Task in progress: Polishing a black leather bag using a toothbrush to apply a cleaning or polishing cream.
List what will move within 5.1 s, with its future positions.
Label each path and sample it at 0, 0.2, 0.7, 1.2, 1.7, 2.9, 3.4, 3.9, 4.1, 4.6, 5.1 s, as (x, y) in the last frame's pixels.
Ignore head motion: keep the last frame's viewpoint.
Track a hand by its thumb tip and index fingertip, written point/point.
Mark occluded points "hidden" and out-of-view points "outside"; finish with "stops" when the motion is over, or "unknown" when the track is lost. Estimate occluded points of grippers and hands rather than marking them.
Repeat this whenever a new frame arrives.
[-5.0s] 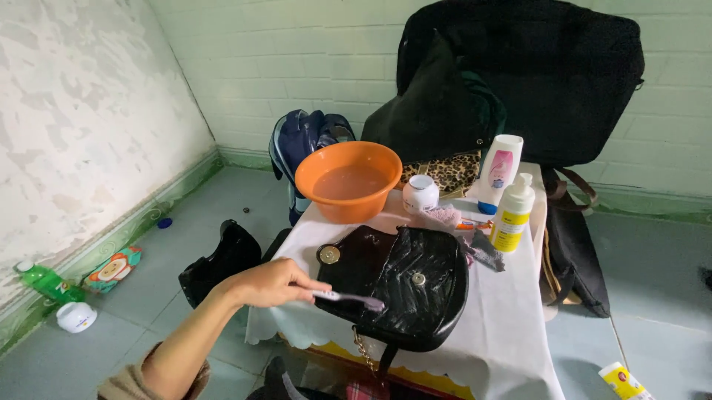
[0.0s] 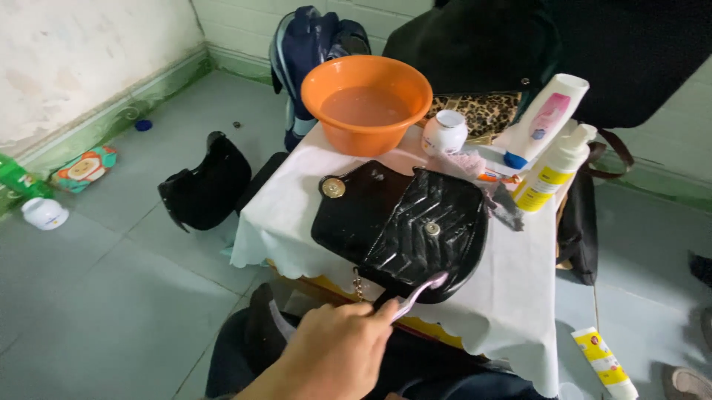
purple and white toothbrush: (409, 300) (423, 295) (385, 250) (385, 213) (396, 213) (387, 241) (402, 242) (402, 256) (402, 258) (401, 259) (393, 249)
left hand: (384, 335)/(395, 306) (400, 327)/(409, 299) (351, 263)/(370, 249) (355, 217)/(371, 211) (366, 221)/(380, 209) (357, 234)/(356, 240) (370, 242)/(371, 252) (371, 247)/(380, 250) (368, 258)/(382, 256) (364, 259)/(381, 258) (358, 258)/(359, 263)

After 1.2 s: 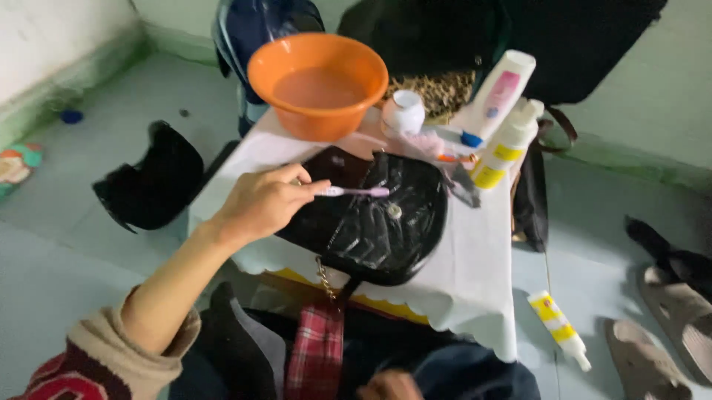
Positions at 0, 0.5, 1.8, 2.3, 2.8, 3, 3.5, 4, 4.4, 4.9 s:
purple and white toothbrush: (343, 191) (354, 191) (347, 219) (362, 219) (363, 233) (363, 236) (363, 237) (354, 228) (370, 246) (379, 221)
left hand: (311, 197)/(328, 189) (324, 200)/(338, 187) (314, 214)/(315, 220) (329, 222)/(331, 232) (331, 227)/(340, 230) (327, 238)/(343, 235) (324, 240)/(342, 237) (318, 240)/(319, 244) (334, 240)/(343, 244) (339, 223)/(343, 231)
right hand: (377, 387)/(391, 390) outside unknown

